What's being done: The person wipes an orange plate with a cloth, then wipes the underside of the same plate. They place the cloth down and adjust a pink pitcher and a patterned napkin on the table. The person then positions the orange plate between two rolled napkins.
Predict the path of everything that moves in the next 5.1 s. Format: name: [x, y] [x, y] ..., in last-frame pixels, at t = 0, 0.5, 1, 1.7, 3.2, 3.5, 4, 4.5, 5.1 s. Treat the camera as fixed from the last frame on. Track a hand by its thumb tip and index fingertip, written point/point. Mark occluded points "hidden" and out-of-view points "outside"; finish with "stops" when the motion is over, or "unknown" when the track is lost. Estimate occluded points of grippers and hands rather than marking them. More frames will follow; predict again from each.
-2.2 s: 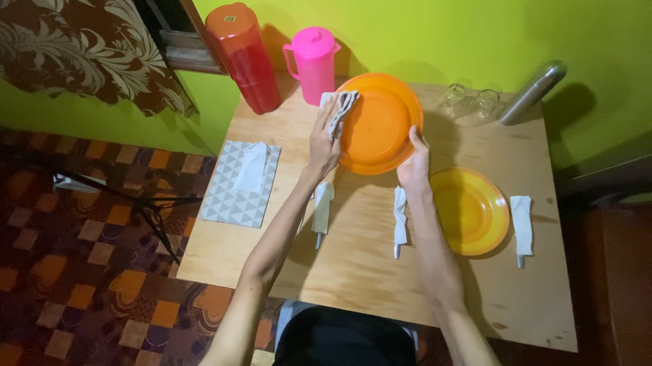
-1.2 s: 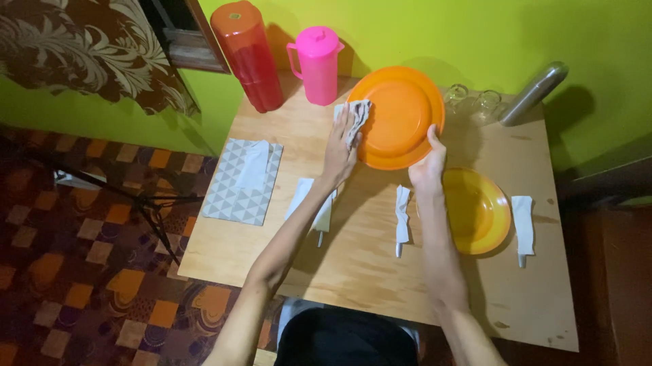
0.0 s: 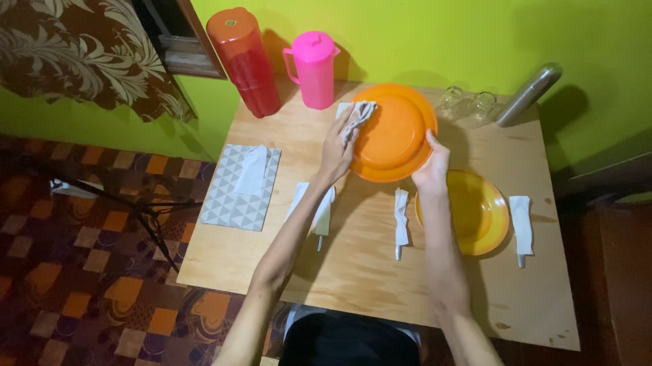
orange plate: [389, 133] [410, 126] [402, 120] [389, 134] [413, 129] [419, 124] [430, 116] [421, 113] [397, 134]
white wiping cloth: [356, 120] [383, 154] [373, 148] [362, 113] [380, 121] [387, 127] [411, 161] [390, 137] [375, 107]
left hand: [358, 130]/[360, 110] [386, 177]/[393, 150] [378, 168]/[380, 141] [370, 129]/[369, 105] [383, 135]/[386, 112] [391, 145]/[395, 121] [403, 194]/[425, 164] [399, 161]/[398, 131] [379, 122]/[380, 96]
right hand: [431, 129]/[424, 125] [451, 134]/[437, 129] [442, 130]/[432, 123] [428, 131]/[424, 125] [460, 132]/[454, 124] [466, 133]/[459, 125] [478, 136]/[468, 128] [465, 129]/[458, 121] [440, 133]/[434, 124]

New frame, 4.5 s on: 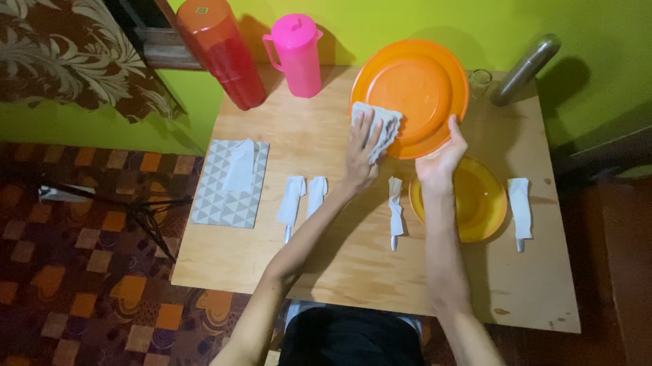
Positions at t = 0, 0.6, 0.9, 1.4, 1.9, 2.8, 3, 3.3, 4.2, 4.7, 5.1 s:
orange plate: [410, 99] [385, 123] [380, 130] [396, 122] [403, 112] [398, 108] [388, 117] [386, 121] [411, 108] [412, 103] [411, 99]
white wiping cloth: [376, 128] [358, 97] [366, 101] [359, 105] [375, 140] [369, 126] [362, 117] [358, 97] [394, 134] [389, 146] [368, 110]
left hand: [387, 153]/[384, 121] [362, 113]/[362, 85] [374, 120]/[376, 92] [363, 120]/[366, 95] [381, 161]/[385, 137] [374, 149]/[378, 122] [370, 138]/[372, 111] [360, 113]/[363, 87] [400, 164]/[410, 134] [385, 179]/[404, 145] [375, 132]/[374, 100]
right hand: [456, 115]/[449, 106] [430, 120]/[424, 110] [423, 121]/[417, 113] [441, 117]/[433, 109] [451, 117]/[444, 108] [444, 116]/[435, 105] [432, 120]/[426, 109] [430, 119]/[423, 110] [461, 118]/[445, 110] [462, 116]/[441, 108] [459, 112]/[443, 102]

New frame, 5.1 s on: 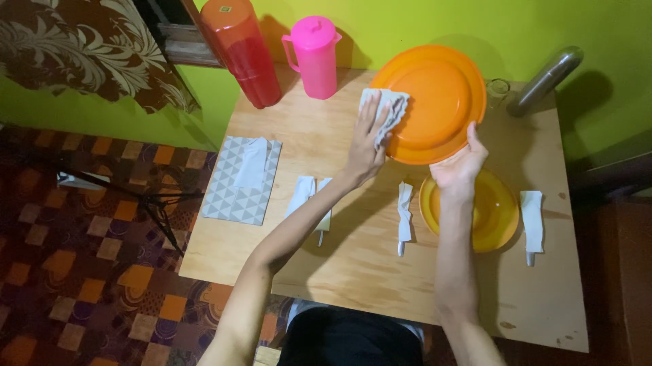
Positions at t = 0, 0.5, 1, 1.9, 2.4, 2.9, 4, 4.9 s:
orange plate: [427, 105] [414, 117] [413, 118] [423, 113] [415, 122] stops
white wiping cloth: [384, 113] [378, 99] [389, 116] [391, 142] [367, 101] [383, 111] [381, 110] [410, 153]
left hand: [391, 135]/[391, 104] [385, 115]/[386, 88] [396, 141]/[403, 114] [383, 168]/[402, 144] [372, 111]/[372, 96] [387, 126]/[390, 103] [385, 121]/[389, 100] [396, 185]/[426, 164]
right hand: [476, 120]/[459, 109] [465, 121]/[456, 110] [463, 124]/[453, 114] [470, 123]/[461, 114] [456, 126]/[453, 119] [457, 124]/[454, 117] [453, 127]/[450, 119] [461, 123]/[454, 118]

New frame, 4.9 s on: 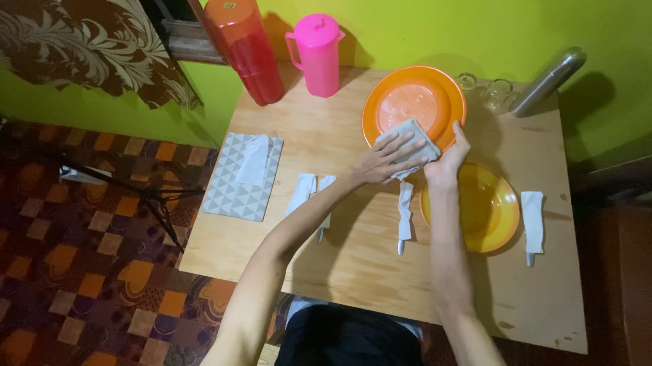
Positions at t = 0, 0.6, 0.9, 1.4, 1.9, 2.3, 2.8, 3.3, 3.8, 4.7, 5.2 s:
orange plate: [415, 115] [405, 117] [407, 120] [403, 122] [397, 130] [408, 123] [419, 114] [418, 115] [415, 109] [401, 125] [407, 124]
white wiping cloth: [410, 146] [389, 112] [388, 92] [382, 88] [411, 97] [387, 89] [410, 127] [407, 147] [409, 127] [376, 88] [386, 94]
left hand: [396, 179]/[426, 157] [394, 135]/[402, 109] [391, 106]/[394, 82] [387, 100]/[390, 77] [412, 118]/[423, 98] [385, 101]/[391, 80] [404, 153]/[423, 129] [397, 169]/[424, 157] [407, 154]/[422, 125] [377, 98]/[374, 77] [389, 110]/[393, 86]
right hand: [461, 118]/[455, 113] [442, 119]/[440, 112] [442, 120]/[440, 114] [435, 120]/[435, 117] [434, 119]/[434, 116] [446, 114]/[445, 110] [463, 116]/[456, 111] [468, 117]/[447, 115] [458, 117]/[448, 109] [431, 122]/[432, 117] [445, 120]/[444, 115]

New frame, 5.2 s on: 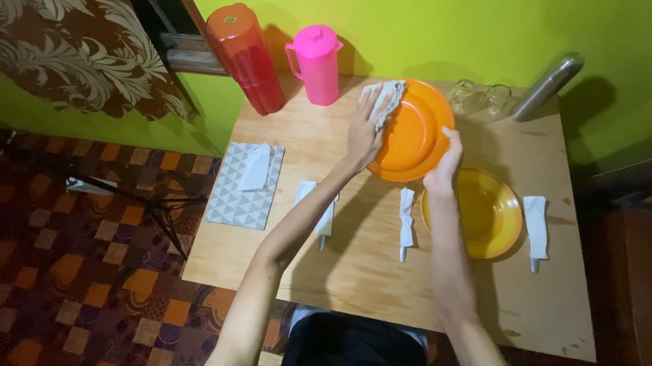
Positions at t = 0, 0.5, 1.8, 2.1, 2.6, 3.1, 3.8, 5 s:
orange plate: [406, 130] [414, 124] [409, 109] [404, 122] [407, 129] [397, 135] [403, 133] [393, 128]
white wiping cloth: [384, 102] [409, 131] [411, 133] [414, 112] [394, 92] [417, 116] [376, 107] [408, 134]
left hand: [388, 117]/[391, 93] [410, 159]/[422, 132] [410, 155]/[426, 131] [422, 134]/[430, 106] [394, 103]/[399, 84] [421, 138]/[433, 116] [379, 120]/[382, 98] [408, 164]/[426, 132]
right hand: [444, 126]/[443, 121] [455, 125]/[450, 118] [454, 121]/[442, 114] [454, 124]/[442, 115] [445, 122]/[445, 115] [440, 124]/[436, 117] [446, 124]/[438, 119] [441, 127]/[428, 122]

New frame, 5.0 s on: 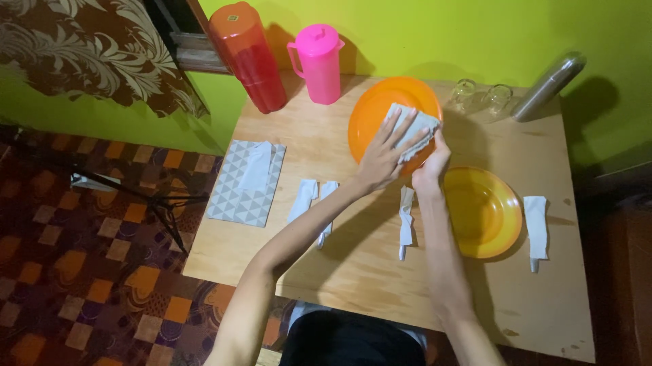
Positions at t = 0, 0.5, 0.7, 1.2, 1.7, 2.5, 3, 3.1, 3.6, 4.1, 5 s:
orange plate: [395, 126] [384, 136] [386, 136] [395, 132] [391, 134] [392, 135] [380, 133] [379, 135] [393, 156] [390, 152] [374, 150]
white wiping cloth: [411, 131] [391, 100] [374, 94] [388, 107] [412, 133] [411, 129] [405, 123] [405, 123] [420, 120] [394, 125] [406, 118]
left hand: [410, 162]/[428, 130] [393, 114]/[401, 92] [375, 105]/[374, 84] [397, 129]/[402, 102] [408, 175]/[426, 141] [349, 110]/[356, 108] [342, 107]/[347, 105] [341, 110]/[347, 108] [368, 126]/[374, 125] [353, 122]/[363, 122] [349, 123]/[346, 139]
right hand: [443, 126]/[431, 120] [426, 126]/[418, 119] [429, 127]/[420, 121] [441, 128]/[432, 119] [440, 131]/[431, 127] [452, 122]/[439, 114] [371, 144]/[386, 116] [376, 137]/[390, 112] [400, 123]/[415, 103] [368, 137]/[374, 116] [387, 129]/[396, 107]

